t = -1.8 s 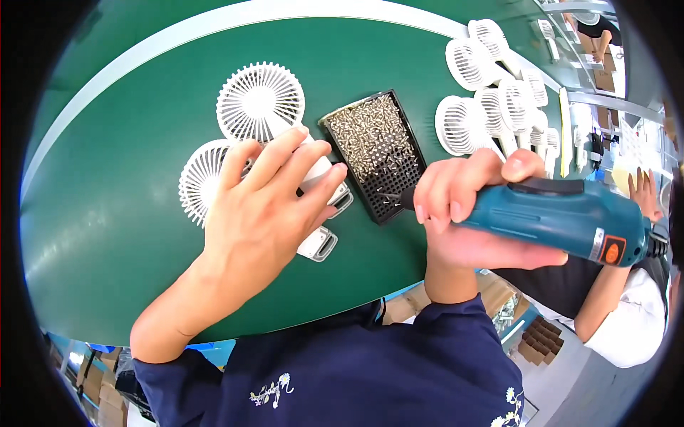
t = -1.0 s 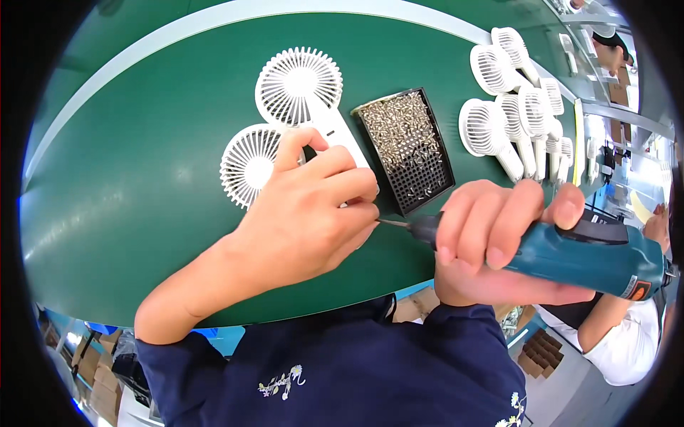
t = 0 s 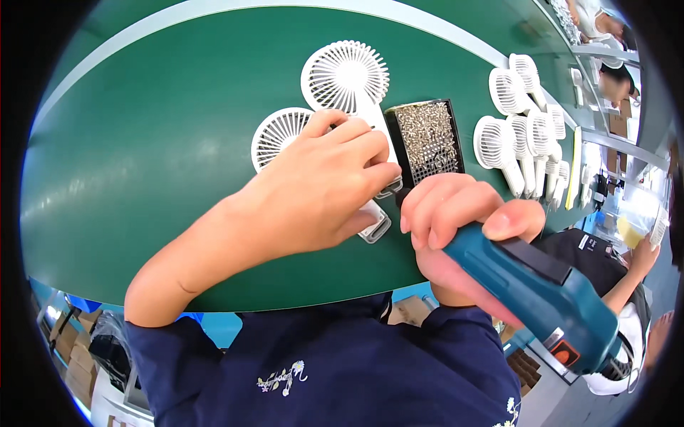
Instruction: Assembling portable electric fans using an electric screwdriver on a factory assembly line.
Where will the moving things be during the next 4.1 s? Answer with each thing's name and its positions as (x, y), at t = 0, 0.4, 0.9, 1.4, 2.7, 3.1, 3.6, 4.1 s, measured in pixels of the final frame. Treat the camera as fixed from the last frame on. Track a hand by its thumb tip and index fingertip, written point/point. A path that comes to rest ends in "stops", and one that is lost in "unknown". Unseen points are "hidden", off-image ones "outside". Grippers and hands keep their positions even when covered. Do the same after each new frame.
teal electric screwdriver: (513, 278) (552, 272) (547, 225) (559, 264) (533, 284) (541, 253) (553, 281) (556, 280)
white handheld fan: (286, 144) (286, 144) (286, 144) (334, 178) (328, 177) (323, 182) (329, 185) (322, 183)
left hand: (362, 206)/(379, 181) (357, 211)/(387, 175) (362, 207)/(395, 162) (396, 247)/(407, 231) (389, 229)/(392, 212) (393, 218)/(391, 210) (407, 237)/(421, 221) (400, 246)/(401, 241)
right hand: (506, 316)/(502, 227) (569, 334)/(588, 249) (566, 272)/(556, 190) (593, 301)/(593, 237) (533, 332)/(531, 250) (553, 301)/(557, 216) (578, 324)/(589, 254) (579, 324)/(576, 253)

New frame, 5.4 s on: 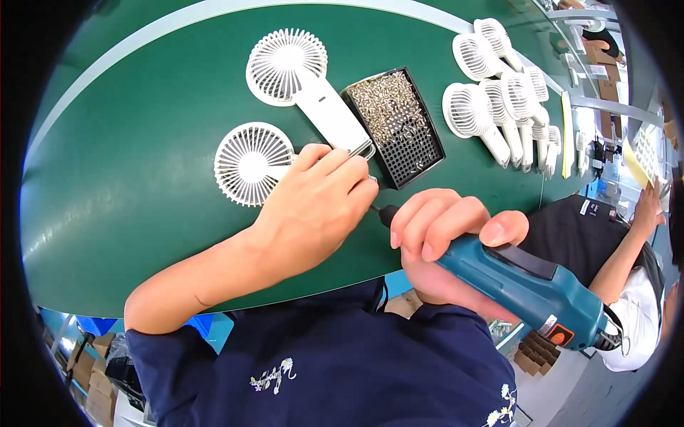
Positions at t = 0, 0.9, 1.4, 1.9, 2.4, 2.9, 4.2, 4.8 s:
teal electric screwdriver: (502, 275) (486, 232) (446, 220) hidden hidden hidden hidden (460, 229)
white handheld fan: (306, 92) (282, 109) (360, 76) (541, 88) (511, 91) (526, 90) (540, 98) (561, 106)
white handheld fan: (276, 171) (247, 169) (297, 130) (573, 114) (565, 130) stops
left hand: (353, 208)/(353, 202) (254, 194)/(249, 148) (329, 151)/(334, 98) (570, 104)/(552, 87) (524, 92)/(520, 85) (532, 92)/(535, 91) (551, 98)/(546, 88) outside
right hand: (522, 330)/(493, 234) (499, 253)/(470, 217) (456, 235)/(431, 210) unknown

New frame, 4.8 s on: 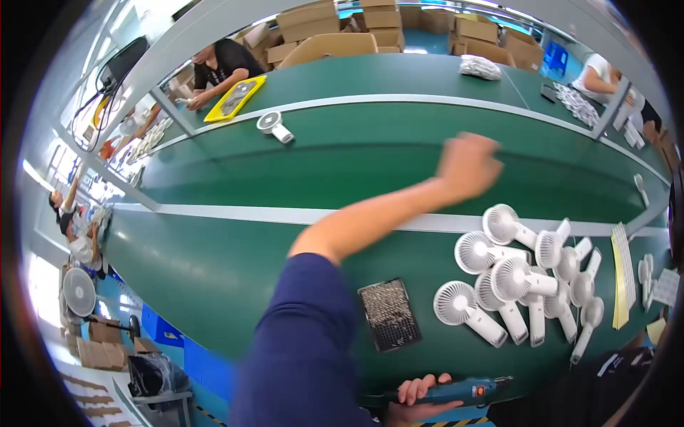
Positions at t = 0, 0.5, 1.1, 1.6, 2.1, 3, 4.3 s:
teal electric screwdriver: (444, 393) (458, 389) (484, 379) (442, 368) (429, 350) (354, 356) (406, 351)
white handheld fan: (275, 127) (269, 132) (295, 332) (331, 353) stops
left hand: (494, 165)/(494, 146) (297, 141)/(287, 136) (320, 292)/(326, 281) (345, 346)/(346, 310) (343, 347)/(343, 316) (347, 338)/(345, 325) (347, 339)/(347, 325)
right hand: (463, 403)/(445, 374) (464, 384)/(445, 369) (504, 403)/(486, 353) (467, 411)/(447, 339) (449, 383)/(438, 320) (360, 409)/(345, 329) (426, 396)/(404, 320)

